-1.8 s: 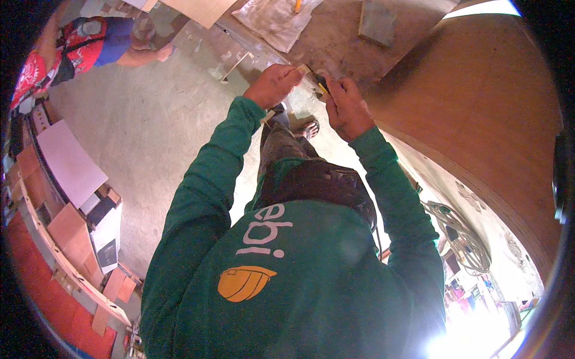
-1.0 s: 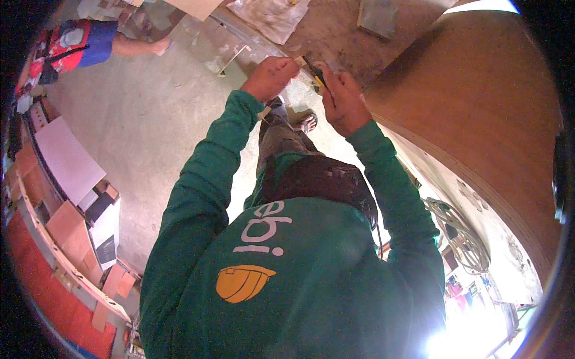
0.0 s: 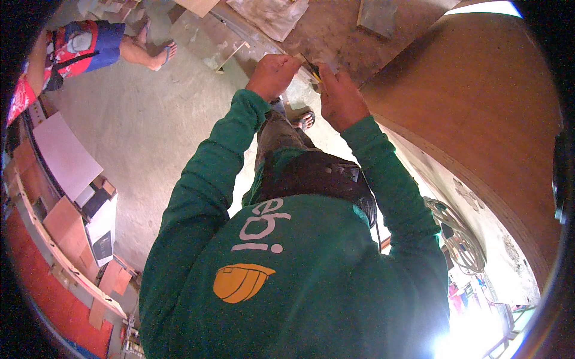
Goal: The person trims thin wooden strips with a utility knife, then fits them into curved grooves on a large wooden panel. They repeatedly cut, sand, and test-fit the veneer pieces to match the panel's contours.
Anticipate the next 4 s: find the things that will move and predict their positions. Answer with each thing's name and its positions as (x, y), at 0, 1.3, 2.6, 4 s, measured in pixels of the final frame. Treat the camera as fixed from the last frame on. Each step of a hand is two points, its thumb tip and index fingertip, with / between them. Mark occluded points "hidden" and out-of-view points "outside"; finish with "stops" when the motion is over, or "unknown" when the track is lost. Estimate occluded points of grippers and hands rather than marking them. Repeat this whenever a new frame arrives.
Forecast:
black and yellow utility knife: (315, 74) (341, 78) (265, 198) (325, 28)
pale wood veneer strip: (297, 60) (266, 90) (199, 211) (247, 39)
grey sanding block: (376, 15) (376, 15) (376, 15) (370, 40)
left hand: (300, 61)/(288, 73) (260, 101)/(242, 113) (195, 226)/(185, 195) (235, 51)/(242, 62)
right hand: (325, 91)/(321, 65) (326, 86)/(327, 79) (273, 188)/(268, 165) (368, 48)/(374, 33)

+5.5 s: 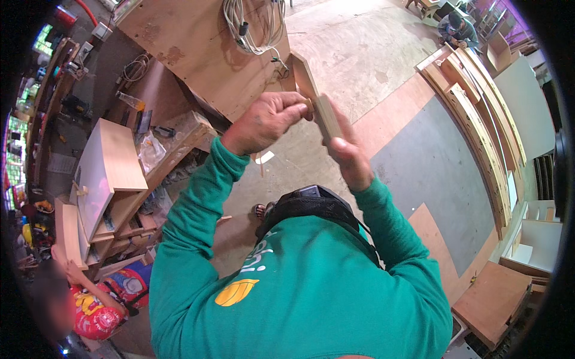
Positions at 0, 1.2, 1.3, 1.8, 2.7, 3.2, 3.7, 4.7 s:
black and yellow utility knife: (163, 131) (163, 131) (163, 131) (163, 131) (163, 131) (163, 131) (163, 131) (155, 159)
pale wood veneer strip: (307, 104) (292, 89) (283, 90) (299, 117) (273, 129) (164, 156) (135, 197) (194, 326)
grey sanding block: (327, 119) (307, 108) (320, 118) (284, 70) (254, 105) (190, 168) (167, 115) hidden
left hand: (308, 106)/(313, 116) (291, 98)/(294, 109) (279, 94)/(283, 105) (307, 127)/(310, 133) (268, 131)/(276, 134) (162, 159)/(173, 164) (134, 198)/(141, 194) (181, 339)/(183, 336)
right hand: (341, 136)/(332, 95) (319, 128)/(316, 91) (331, 138)/(325, 103) (302, 92)/(295, 58) (272, 124)/(267, 91) (225, 161)/(221, 146) (174, 120)/(182, 101) (164, 161)/(162, 151)

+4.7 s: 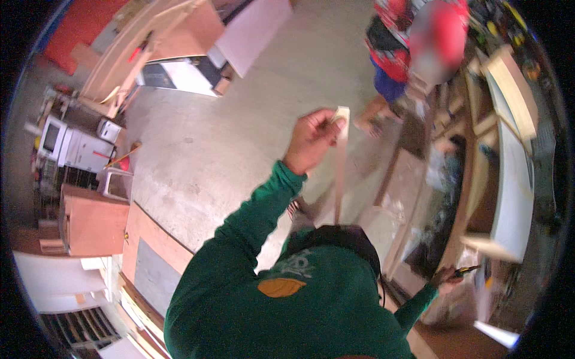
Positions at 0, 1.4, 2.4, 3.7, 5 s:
black and yellow utility knife: (462, 272) outside outside outside outside
pale wood veneer strip: (341, 162) outside outside outside outside
tan wood veneer strip: hidden outside (138, 78) stops
left hand: (344, 122)/(345, 122) outside (128, 12)/(123, 14) outside outside
right hand: (453, 266)/(459, 269) outside outside outside outside

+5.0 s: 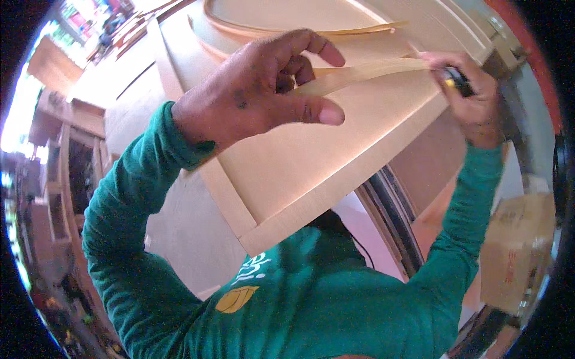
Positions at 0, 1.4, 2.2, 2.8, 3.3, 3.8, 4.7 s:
black and yellow utility knife: (456, 81) (422, 134) (455, 95) (458, 87) (404, 108) (361, 212) (411, 137)
pale wood veneer strip: (328, 81) (391, 142) (375, 160) (363, 168) (341, 172) (348, 191) (373, 142)
left hand: (344, 109)/(337, 86) (290, 223)/(280, 220) (269, 237)/(267, 237) (262, 228)/(270, 217) (263, 227)/(294, 205) (268, 242)/(299, 219) (241, 249)/(246, 237)
right hand: (439, 79)/(437, 58) (429, 131)/(425, 116) (447, 99)/(442, 94) (452, 90)/(447, 89) (397, 111)/(380, 90) (377, 197)/(357, 189) (418, 130)/(415, 129)

